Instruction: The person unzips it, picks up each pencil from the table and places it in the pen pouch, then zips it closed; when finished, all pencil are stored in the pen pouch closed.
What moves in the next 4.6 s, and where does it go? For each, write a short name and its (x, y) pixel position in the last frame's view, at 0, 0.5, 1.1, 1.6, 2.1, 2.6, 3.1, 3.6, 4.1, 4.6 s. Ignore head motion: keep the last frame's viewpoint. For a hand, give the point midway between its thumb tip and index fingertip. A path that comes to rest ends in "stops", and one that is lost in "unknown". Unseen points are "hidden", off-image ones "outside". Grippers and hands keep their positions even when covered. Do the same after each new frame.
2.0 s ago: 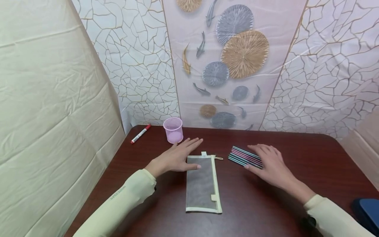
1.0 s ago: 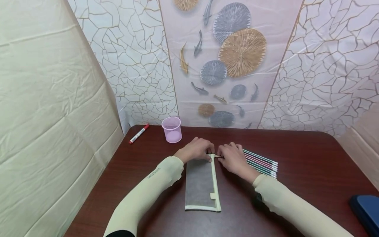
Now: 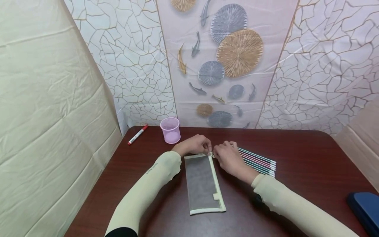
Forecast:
mesh zipper pen pouch: (203, 183) (200, 176) (199, 166) (200, 165) (202, 168) (208, 171) (208, 170) (207, 173) (205, 174) (205, 177)
left hand: (213, 152) (210, 147) (207, 138) (209, 138) (211, 139) (215, 140) (216, 152) (219, 169) stops
right hand: (219, 156) (220, 163) (226, 177) (229, 180) (226, 173) (222, 163) (222, 161) (220, 162) stops

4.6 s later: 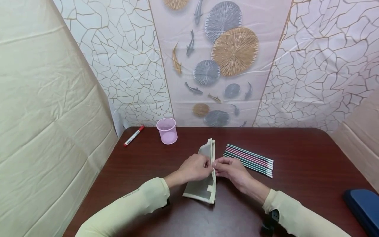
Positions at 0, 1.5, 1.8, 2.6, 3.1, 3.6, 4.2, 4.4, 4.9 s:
mesh zipper pen pouch: (202, 177) (210, 179) (207, 181) (204, 183) stops
teal striped pencil: (250, 152) (250, 152) (250, 152) (250, 152) (250, 152) (251, 152) (253, 150) (255, 148) (234, 166)
right hand: (216, 164) (227, 155) (244, 144) (253, 150) (253, 151) (254, 151) (257, 150) (258, 149) (238, 166)

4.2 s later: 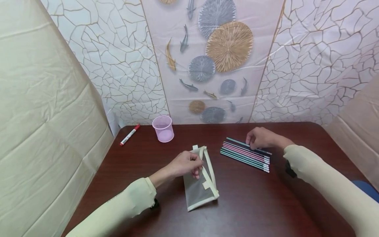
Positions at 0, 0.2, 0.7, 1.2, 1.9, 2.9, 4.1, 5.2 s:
teal striped pencil: (249, 145) (252, 144) (230, 163) (215, 172) (213, 179) (213, 167) (211, 169) (209, 180)
right hand: (253, 146) (254, 144) (235, 162) (216, 170) (210, 172) (217, 165) (218, 167) (211, 175)

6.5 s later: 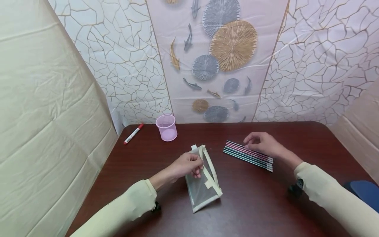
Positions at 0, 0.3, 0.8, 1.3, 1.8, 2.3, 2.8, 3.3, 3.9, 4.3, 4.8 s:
dark striped pencil: (250, 149) (250, 149) (251, 147) (254, 145) (253, 151) (254, 149) (251, 139) (227, 150) (209, 169) (194, 184) (189, 185)
right hand: (248, 145) (252, 145) (253, 145) (254, 143) (252, 145) (251, 147) (249, 137) (230, 144) (212, 165) (216, 160) (243, 143)

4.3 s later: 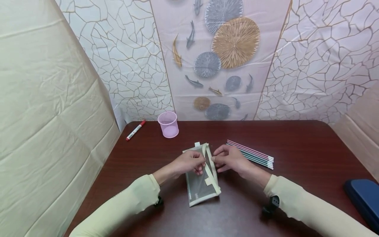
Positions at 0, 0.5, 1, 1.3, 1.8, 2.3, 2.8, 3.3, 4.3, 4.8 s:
mesh zipper pen pouch: (202, 176) (202, 175) (201, 175) (201, 175) (202, 169) stops
teal striped pencil: (188, 182) (187, 181) (187, 181) (187, 181) (189, 175) stops
dark striped pencil: (195, 180) (190, 181) (189, 181) (189, 180) (191, 174) stops
pink striped pencil: (250, 149) (250, 149) (250, 149) (250, 149) (252, 148) (255, 146) (239, 131) (211, 147) (209, 157) (210, 157)
left hand: (208, 163) (208, 163) (207, 164) (206, 162) (204, 157) (204, 156) (206, 155) stops
right hand: (217, 156) (244, 141) (254, 146) (256, 147) (258, 147) (257, 146) (241, 135) (214, 152) (213, 162) (213, 164)

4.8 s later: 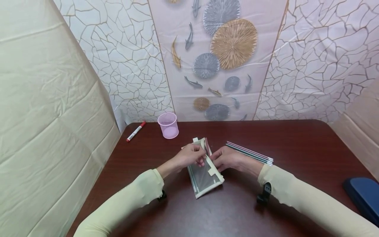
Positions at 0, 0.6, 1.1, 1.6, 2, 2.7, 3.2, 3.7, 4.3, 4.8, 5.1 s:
pink striped pencil: (210, 157) (197, 173) (196, 172) (195, 172) (195, 172) (193, 173) (193, 173) (193, 173) (194, 174) stops
pink striped pencil: (250, 150) (250, 150) (250, 150) (250, 150) (250, 150) (252, 149) (240, 142) (219, 145) (208, 155) (209, 158) (208, 162)
right hand: (213, 164) (219, 155) (247, 142) (255, 146) (256, 149) (258, 149) (243, 143) (222, 147) (213, 161) stops

